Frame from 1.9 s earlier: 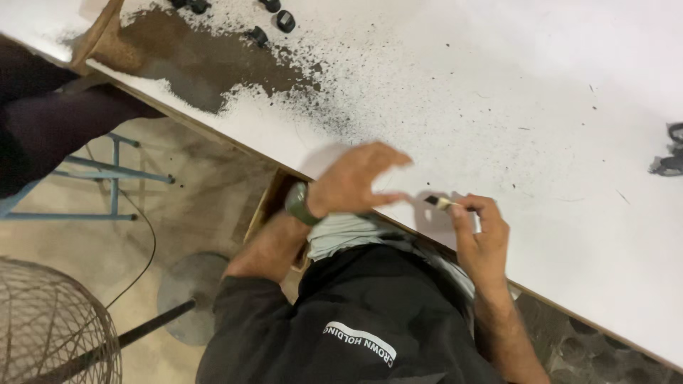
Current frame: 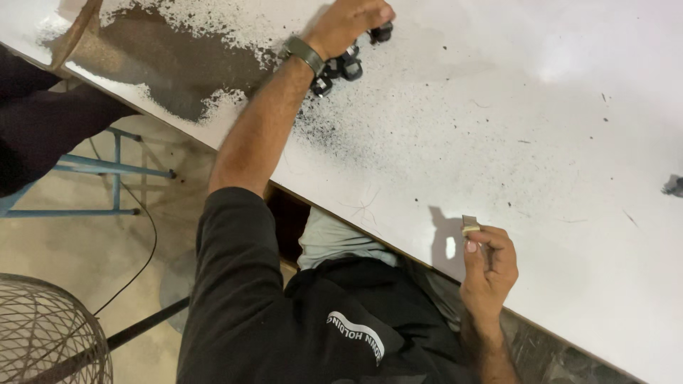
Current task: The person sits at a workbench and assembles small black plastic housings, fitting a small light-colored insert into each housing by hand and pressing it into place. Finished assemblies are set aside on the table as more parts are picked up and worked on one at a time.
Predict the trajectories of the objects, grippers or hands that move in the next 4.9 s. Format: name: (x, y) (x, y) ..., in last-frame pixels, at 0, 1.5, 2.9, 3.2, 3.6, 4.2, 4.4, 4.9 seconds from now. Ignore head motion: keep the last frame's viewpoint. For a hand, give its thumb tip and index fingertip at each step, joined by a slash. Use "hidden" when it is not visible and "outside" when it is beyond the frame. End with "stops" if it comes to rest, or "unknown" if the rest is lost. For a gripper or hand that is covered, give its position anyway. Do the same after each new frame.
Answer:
small blade knife with taped handle: (471, 228) (389, 201) (366, 164) (361, 164) (354, 166) (345, 170) (346, 165) (356, 136)
black plastic spool housing: (322, 84) (370, 209) (362, 139) (357, 138) (351, 140) (344, 140) (344, 135) (350, 113)
right hand: (472, 241)/(473, 235) (371, 220)/(383, 202) (365, 163)/(368, 156) (359, 161)/(361, 155) (352, 163)/(354, 157) (346, 166)/(346, 162) (348, 160)/(346, 155) (358, 138)/(355, 130)

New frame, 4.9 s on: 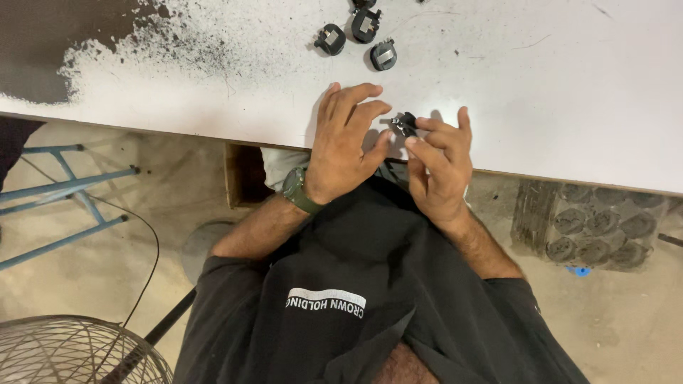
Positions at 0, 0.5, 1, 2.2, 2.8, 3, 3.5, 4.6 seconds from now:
small blade knife with taped handle: (413, 146) (426, 113) (426, 108) (418, 175) (412, 177) (444, 145) (451, 119) (466, 75)
black plastic spool housing: (404, 124) (399, 133) (399, 127) (417, 141) (411, 142) (435, 115) (484, 87) (486, 43)
black plastic spool housing: (383, 54) (383, 54) (383, 54) (383, 54) (383, 54) (383, 54) (382, 93) (408, 123)
left hand: (385, 136)/(386, 110) (380, 134)/(381, 126) (381, 132)/(384, 125) (397, 149)/(392, 143) (391, 153)/(385, 147) (391, 121)/(381, 111) (397, 96)/(395, 73) (430, 104)/(431, 92)
right hand: (413, 145)/(411, 140) (401, 144)/(413, 120) (401, 137)/(415, 115) (411, 165)/(420, 163) (405, 163)/(408, 162) (435, 141)/(442, 135) (446, 126)/(440, 119) (439, 107)/(457, 85)

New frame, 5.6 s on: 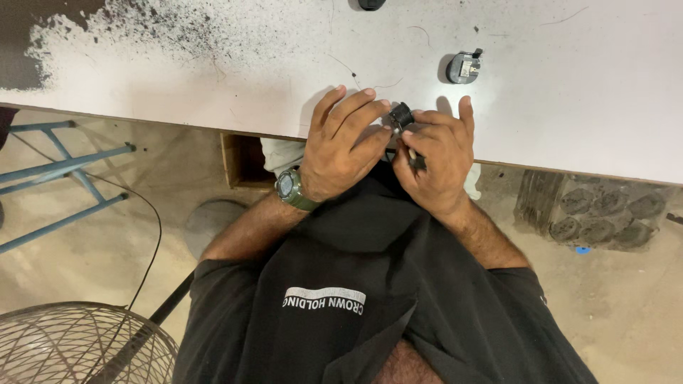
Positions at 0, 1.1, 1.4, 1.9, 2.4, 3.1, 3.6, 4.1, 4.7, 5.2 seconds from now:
small blade knife with taped handle: (412, 154) (404, 148) (403, 141) (443, 81) (450, 66) (460, 56) (492, 68) (483, 125) (498, 140) (498, 149)
black plastic spool housing: (400, 115) (393, 105) (393, 97) (411, 84) (443, 66) (469, 46) (482, 18) (498, 56) (513, 85) (512, 97)
left hand: (386, 134)/(386, 129) (382, 121)/(379, 118) (382, 115)/(382, 108) (387, 107)/(385, 61) (399, 93)/(403, 82) (422, 71)/(415, 60) (424, 71)/(418, 60) (455, 96)/(450, 85) (466, 115)/(462, 104) (462, 118)/(458, 111)
right hand: (403, 138)/(408, 138) (401, 131)/(403, 136) (399, 124)/(396, 123) (416, 113)/(426, 91) (416, 95)/(438, 72) (425, 91)/(448, 64) (458, 84)/(473, 67) (469, 109)/(484, 106) (485, 129)/(501, 129) (484, 131)/(496, 134)

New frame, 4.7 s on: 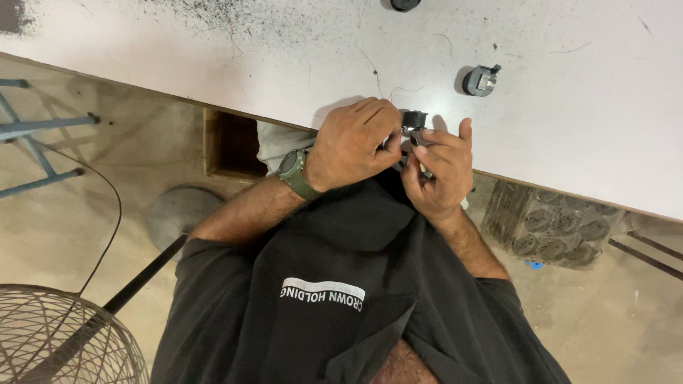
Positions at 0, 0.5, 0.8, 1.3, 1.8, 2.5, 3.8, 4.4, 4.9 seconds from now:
small blade knife with taped handle: (419, 160) (419, 167) (416, 167) (432, 142) (449, 104) (453, 109) (447, 154) (452, 148) (453, 148)
black plastic spool housing: (413, 121) (413, 124) (410, 124) (485, 110) (534, 111) stops
black plastic spool housing: hidden hidden hidden hidden (408, 101) (411, 112) (428, 119) (435, 113) (436, 114)
right hand: (412, 149)/(420, 152) (412, 151)/(417, 155) (410, 146)/(414, 149) (433, 145)/(429, 141) (415, 129)/(440, 104) (424, 130)/(443, 116) (440, 142)/(450, 141) (446, 136)/(455, 136) (447, 135)/(457, 135)

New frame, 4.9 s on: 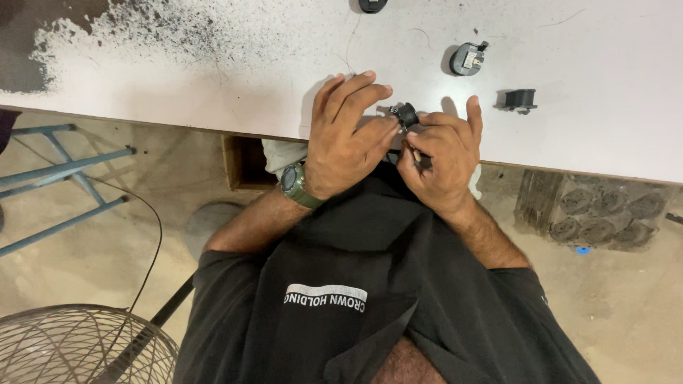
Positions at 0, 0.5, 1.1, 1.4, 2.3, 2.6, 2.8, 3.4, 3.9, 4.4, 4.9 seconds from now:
small blade knife with taped handle: (415, 153) (415, 164) (419, 135) (451, 104) (469, 92) (470, 95) (472, 98) (518, 121) (497, 141) (502, 140) (653, 91)
black plastic spool housing: (406, 115) (407, 108) (409, 99) (413, 94) (427, 106) (428, 111) (433, 117) (460, 105) (473, 98) (477, 96) (609, 39)
left hand: (393, 127)/(388, 123) (389, 123)/(387, 122) (391, 112)/(389, 109) (391, 110)/(392, 89) (411, 116)/(419, 111) (428, 131)/(437, 119) (438, 122)/(441, 111) (453, 116)/(452, 110) (465, 107)/(463, 100) (469, 106)/(465, 100) outside
right hand: (409, 139)/(414, 139) (409, 145)/(415, 148) (412, 122)/(413, 121) (434, 117)/(433, 102) (436, 120)/(455, 98) (438, 128)/(458, 102) (443, 131)/(461, 105) (496, 127)/(509, 122) (485, 122)/(500, 121) (488, 121)/(499, 121) (615, 70)/(656, 52)

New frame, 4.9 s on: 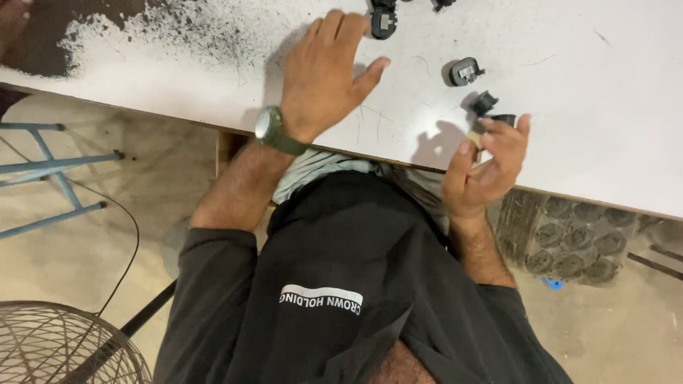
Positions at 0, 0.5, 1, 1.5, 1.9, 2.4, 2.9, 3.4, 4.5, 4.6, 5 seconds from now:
small blade knife with taped handle: (475, 139) (431, 114) (433, 121) (440, 134) (414, 156) (416, 151) (416, 152) (414, 161) (448, 104) (439, 98) (429, 103)
black plastic spool housing: (482, 103) (497, 95) stops
black plastic spool housing: (383, 23) (403, 102) (415, 128) (413, 121) (412, 117) (411, 115) (412, 114) (411, 113) (411, 107) (414, 109) (412, 116)
left hand: (387, 68)/(367, 35) (408, 113)/(398, 85) (394, 142)/(418, 123) (395, 133)/(395, 121) (393, 128)/(396, 117) (397, 128)/(401, 122) (399, 125)/(400, 118) (394, 125)/(393, 123) (396, 121)/(408, 87) (399, 120)/(408, 98) (387, 117)/(388, 114)
right hand: (458, 124)/(469, 114) (402, 139)/(418, 118) (409, 140)/(425, 129) (419, 144)/(427, 135) (407, 149)/(416, 146) (409, 142)/(415, 139) (408, 142)/(415, 139) (407, 147)/(413, 147) (429, 125)/(435, 109) (413, 125)/(428, 103) (406, 131)/(419, 111)

